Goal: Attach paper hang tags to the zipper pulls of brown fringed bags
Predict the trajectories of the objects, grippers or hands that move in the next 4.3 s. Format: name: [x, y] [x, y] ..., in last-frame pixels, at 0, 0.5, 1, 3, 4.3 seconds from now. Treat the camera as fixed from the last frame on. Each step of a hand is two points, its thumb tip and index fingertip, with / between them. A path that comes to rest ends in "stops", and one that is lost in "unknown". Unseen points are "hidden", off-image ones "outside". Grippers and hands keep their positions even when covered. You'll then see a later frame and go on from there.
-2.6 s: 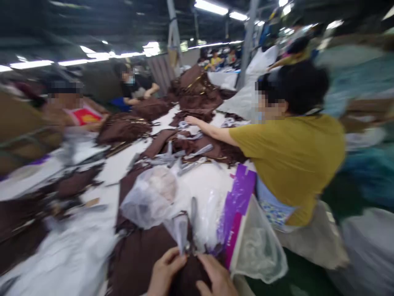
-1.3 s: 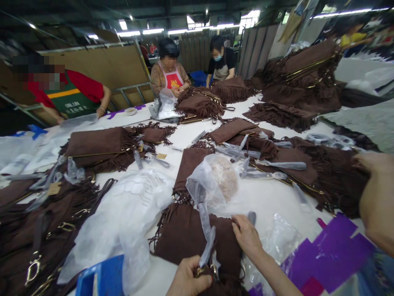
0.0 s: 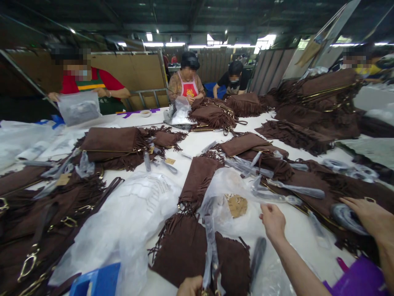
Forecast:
brown fringed bag with plastic-wrapped strap: hidden hidden [210, 294] outside outside
brown paper hang tag with string: hidden hidden [239, 217] hidden [235, 292]
right hand: [262, 204]/[260, 207] [232, 208]/[233, 211] [243, 216]/[243, 219] unknown

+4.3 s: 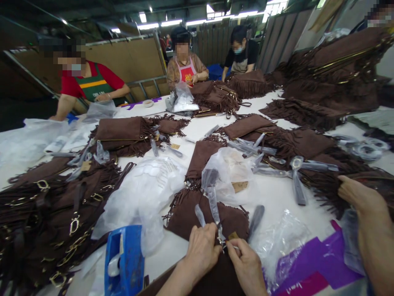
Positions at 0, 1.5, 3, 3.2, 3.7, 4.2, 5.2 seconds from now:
brown paper hang tag with string: [234, 241] [233, 240] hidden hidden [233, 252] [231, 252] [227, 247]
left hand: [217, 246]/[217, 238] [213, 235]/[216, 238] [213, 228]/[213, 231] [213, 228]/[213, 232] [218, 239]/[224, 245] [219, 236]/[223, 243] [216, 230]/[216, 235]
right hand: [228, 242]/[227, 251] [224, 249]/[224, 259] [221, 241]/[217, 243] [221, 233]/[219, 242] [225, 227]/[224, 233] [223, 223]/[223, 230] [218, 229]/[217, 231]

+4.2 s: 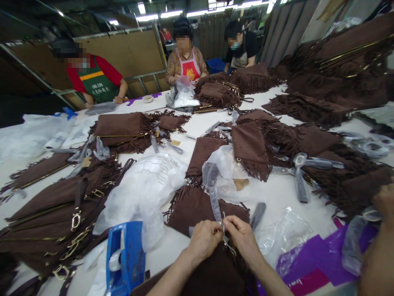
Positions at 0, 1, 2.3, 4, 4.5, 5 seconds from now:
brown paper hang tag with string: [232, 249] [228, 244] [229, 235] [234, 245] [231, 248] [231, 253]
left hand: [220, 233]/[224, 239] [217, 227]/[217, 232] [211, 230]/[216, 223] [209, 241]/[215, 237] stops
right hand: [224, 220]/[224, 227] [219, 226]/[218, 228] [239, 238]/[229, 231] [240, 253]/[236, 250] unknown

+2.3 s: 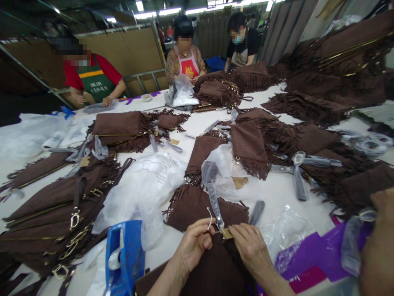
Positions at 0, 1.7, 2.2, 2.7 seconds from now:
brown paper hang tag with string: [228, 234] [233, 243] [231, 246] [230, 251]
left hand: [210, 228]/[215, 221] [209, 239]/[214, 236] stops
right hand: [238, 236]/[228, 229] [239, 251]/[235, 248] unknown

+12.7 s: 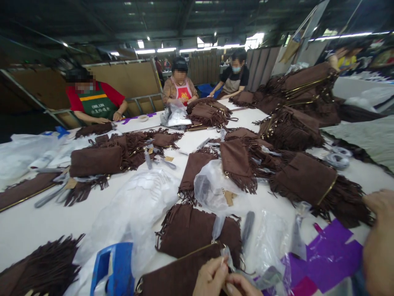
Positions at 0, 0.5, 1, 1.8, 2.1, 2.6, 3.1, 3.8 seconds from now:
brown fringed bag with plastic-wrapped strap: [183, 276] [195, 283] [197, 285] [198, 292] [197, 294] [195, 295] stops
brown paper hang tag with string: [226, 289] [232, 290] [237, 290] hidden hidden hidden hidden hidden
left hand: [223, 263]/[228, 258] [223, 248]/[225, 250] [227, 263]/[223, 258] [222, 264]/[224, 259] stops

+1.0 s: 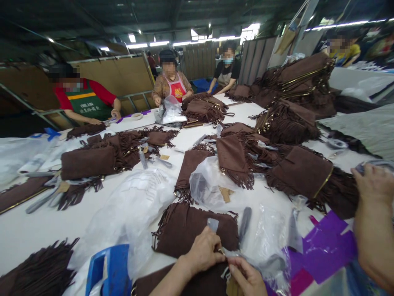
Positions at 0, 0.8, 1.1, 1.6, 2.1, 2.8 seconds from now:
brown fringed bag with plastic-wrapped strap: [194, 284] [195, 292] [194, 293] [192, 294] stops
right hand: [230, 266]/[226, 265] [227, 263]/[226, 258] [229, 262]/[227, 260] [224, 261]/[224, 264] [225, 261]/[219, 253] [226, 258]/[222, 257]

